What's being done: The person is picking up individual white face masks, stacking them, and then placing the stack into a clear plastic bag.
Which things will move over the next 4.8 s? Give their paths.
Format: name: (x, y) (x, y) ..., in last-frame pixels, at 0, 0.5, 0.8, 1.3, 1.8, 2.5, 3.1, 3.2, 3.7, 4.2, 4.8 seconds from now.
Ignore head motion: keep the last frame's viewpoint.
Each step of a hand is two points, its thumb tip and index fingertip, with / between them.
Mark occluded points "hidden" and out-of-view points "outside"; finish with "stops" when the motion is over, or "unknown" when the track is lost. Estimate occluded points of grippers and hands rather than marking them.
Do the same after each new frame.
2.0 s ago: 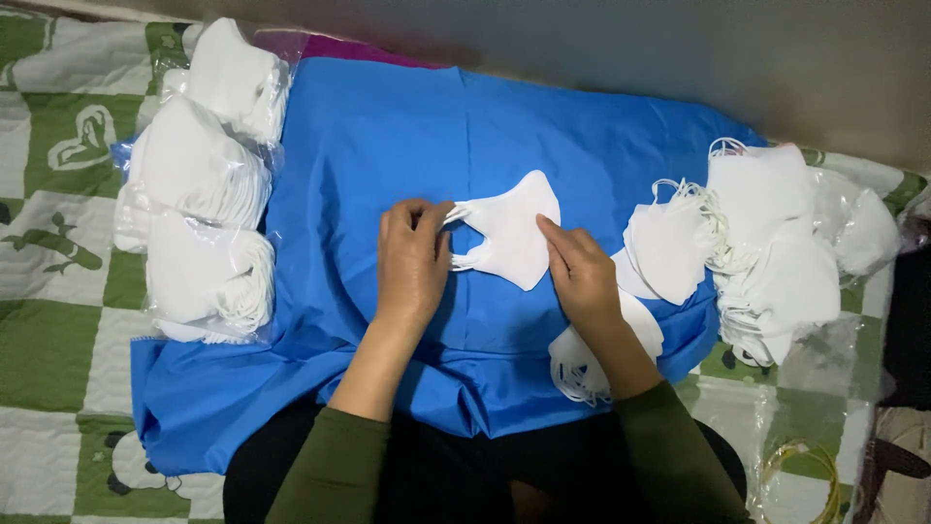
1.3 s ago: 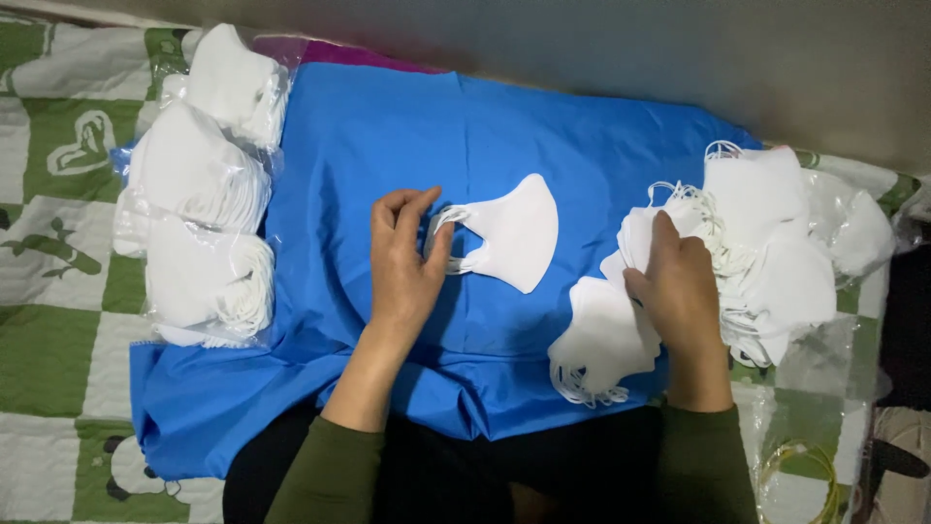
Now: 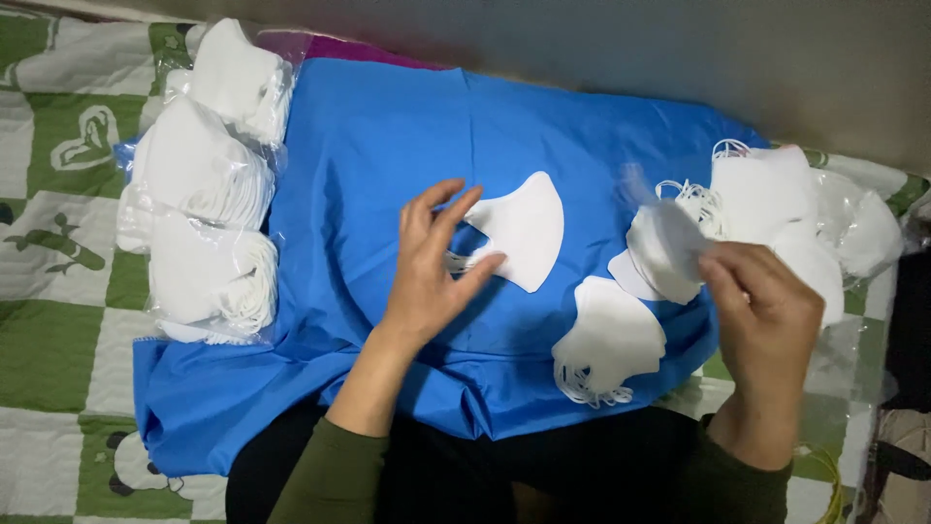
white face mask: (669, 237) (547, 237) (521, 235) (513, 230) (520, 231) (520, 231) (520, 231) (520, 231) hidden hidden hidden
white face mask: hidden (674, 248) (674, 248) (674, 248) (654, 237) (661, 245) (614, 258) (568, 291) (533, 241) (520, 237) (520, 232)
left hand: (503, 258)/(481, 191) (463, 236)/(457, 202) (447, 231)/(445, 203) (440, 236)/(437, 202) (453, 227)/(436, 198) (454, 233)/(443, 203) (514, 276)/(491, 193) (524, 300)/(497, 201) (455, 227)/(456, 208) (447, 225)/(448, 211) (443, 231)/(448, 211)
right hand: (704, 267)/(702, 246) (596, 248)/(612, 198) (562, 244)/(549, 215) (555, 244)/(535, 221) (632, 271)/(668, 219) (654, 274)/(664, 242) (656, 287)/(653, 268) (620, 288)/(612, 272) (587, 241)/(579, 214) (563, 243)/(547, 217) (561, 239)/(547, 211)

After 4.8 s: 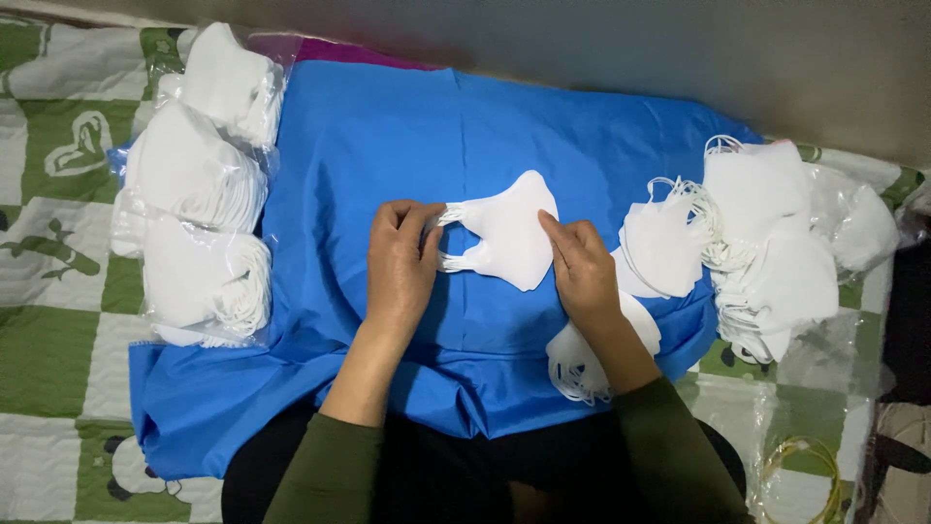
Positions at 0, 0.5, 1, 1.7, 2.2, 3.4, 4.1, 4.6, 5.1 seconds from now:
white face mask: (663, 246) (645, 235) (651, 239) (551, 271) (518, 235) (513, 224) (513, 224) (513, 224) hidden
white face mask: hidden hidden hidden (658, 237) (658, 237) (648, 237) (663, 239) (570, 264) (522, 233)
left hand: (437, 232)/(442, 212) (448, 227)/(445, 202) (450, 233)/(448, 206) (498, 284)/(502, 234) (446, 225)/(453, 207) (448, 226)/(442, 200) (451, 232)/(447, 202) (508, 280)/(497, 211) (450, 225)/(457, 207)
right hand: (555, 238)/(540, 211) (622, 259)/(656, 215) (636, 271)/(659, 231) (613, 269)/(607, 251) (568, 236)/(562, 211) (629, 276)/(664, 223) (687, 256)/(684, 238) (634, 271)/(637, 243) (569, 239)/(559, 217)

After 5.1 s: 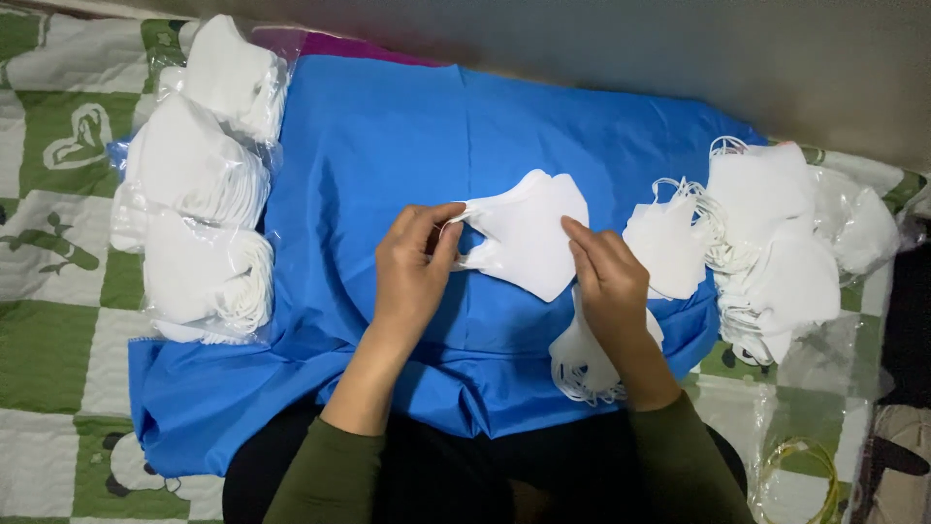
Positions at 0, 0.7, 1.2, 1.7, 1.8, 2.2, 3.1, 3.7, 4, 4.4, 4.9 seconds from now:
white face mask: (668, 246) (668, 246) (668, 246) (657, 242) (654, 240) (651, 238) (580, 273) (529, 236) (520, 234) (518, 233) (520, 222)
left hand: (456, 226)/(463, 207) (448, 227)/(453, 206) (445, 236)/(448, 207) (464, 232)/(451, 199) (462, 230)/(452, 198) (460, 233)/(454, 198) (528, 306)/(483, 183) (458, 229)/(461, 206) (453, 225)/(454, 203) (448, 231)/(449, 206) (459, 221)/(450, 198)
right hand: (576, 242)/(566, 219) (562, 237)/(551, 212) (549, 245)/(549, 212) (634, 272)/(669, 221) (631, 273)/(659, 227) (631, 275)/(653, 237) (649, 280)/(647, 262) (580, 237)/(566, 216) (564, 237)/(551, 214) (559, 236)/(544, 211) (631, 266)/(664, 221)

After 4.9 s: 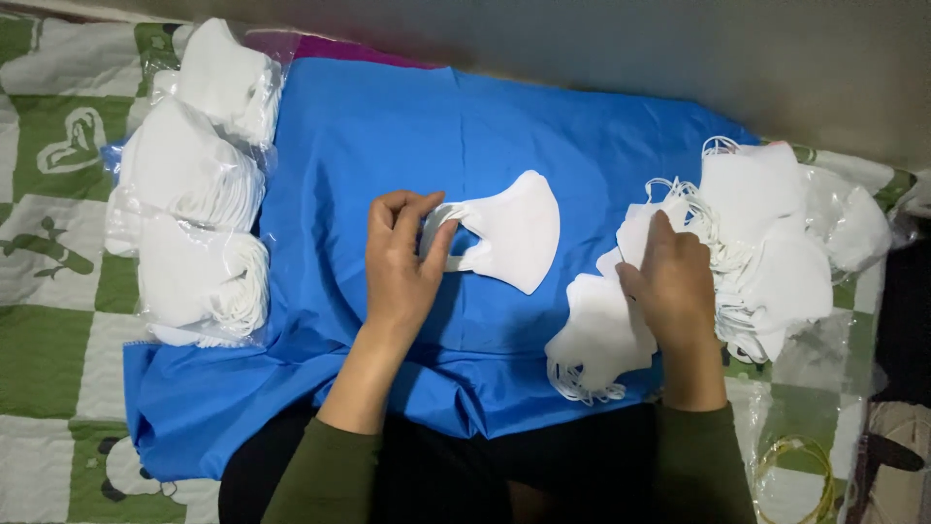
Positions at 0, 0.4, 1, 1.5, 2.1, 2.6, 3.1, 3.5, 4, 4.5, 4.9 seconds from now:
white face mask: (644, 236) (643, 235) (665, 230) (548, 261) (518, 229) stops
white face mask: hidden hidden hidden (658, 232) (658, 232) (658, 232) (658, 232) (638, 233) (646, 241) (621, 237) (549, 242)
left hand: (452, 222)/(442, 199) (447, 225)/(446, 204) (456, 231)/(452, 201) (492, 269)/(494, 224) (449, 223)/(448, 200) (443, 225)/(441, 201) (456, 223)/(441, 193) (451, 222)/(442, 193) (452, 225)/(446, 195) (509, 264)/(466, 175) (484, 249)/(483, 208)
right hand: (624, 264)/(656, 219) (628, 279)/(649, 229) (679, 246)/(682, 236) (606, 256)/(598, 237) (562, 232)/(560, 203) (561, 231)/(547, 211) (600, 248)/(608, 206) (625, 270)/(650, 222) (657, 254)/(661, 240) (672, 262)/(677, 238) (611, 248)/(615, 209)

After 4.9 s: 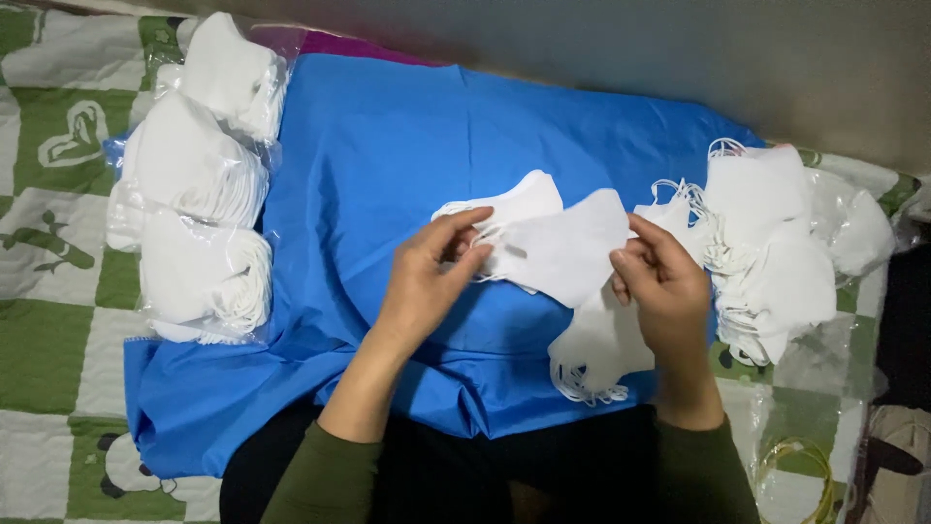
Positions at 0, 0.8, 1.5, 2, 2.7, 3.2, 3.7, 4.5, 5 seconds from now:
white face mask: (561, 250) (524, 237) (520, 235) (522, 235) (522, 235) (522, 235) (522, 235) hidden hidden
white face mask: (668, 223) (668, 223) (668, 223) (646, 240) (659, 237) (658, 237) (682, 238) (545, 234) (529, 234)
left hand: (492, 253)/(491, 212) (456, 229)/(456, 212) (453, 233)/(448, 203) (456, 226)/(453, 198) (459, 231)/(457, 203) (461, 235)/(459, 206) (465, 235)/(458, 202) (466, 232)/(466, 199) (454, 239)/(453, 209)
right hand: (620, 254)/(624, 216) (571, 239)/(554, 218) (570, 243)/(562, 215) (630, 276)/(657, 226) (651, 282)/(660, 249) (649, 282)/(658, 245) (706, 262)/(708, 246) (590, 242)/(605, 201) (569, 238)/(574, 207)

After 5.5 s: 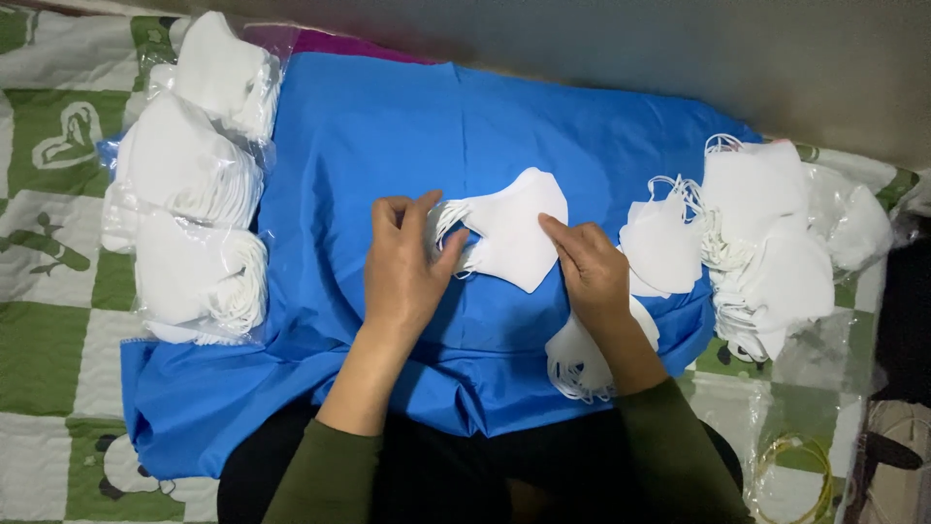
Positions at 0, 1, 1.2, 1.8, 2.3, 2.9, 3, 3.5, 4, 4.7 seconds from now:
white face mask: (663, 247) (644, 236) (648, 235) (676, 234) (567, 273) (519, 239) stops
left hand: (459, 236)/(436, 196) (451, 235)/(436, 195) (453, 234)/(439, 195) (459, 235)/(446, 194) (510, 279)/(514, 243) (451, 231)/(453, 208) (449, 231)/(450, 209) (440, 235)/(451, 236) (439, 243)/(449, 232) (446, 225)/(443, 198)
right hand: (560, 235)/(541, 217) (630, 282)/(654, 226) (636, 282)/(653, 225) (699, 248)/(700, 235) (625, 271)/(619, 264) (561, 241)/(555, 213) (560, 238)/(552, 215) (554, 237)/(541, 216) (543, 246)/(538, 213) (635, 279)/(657, 231)

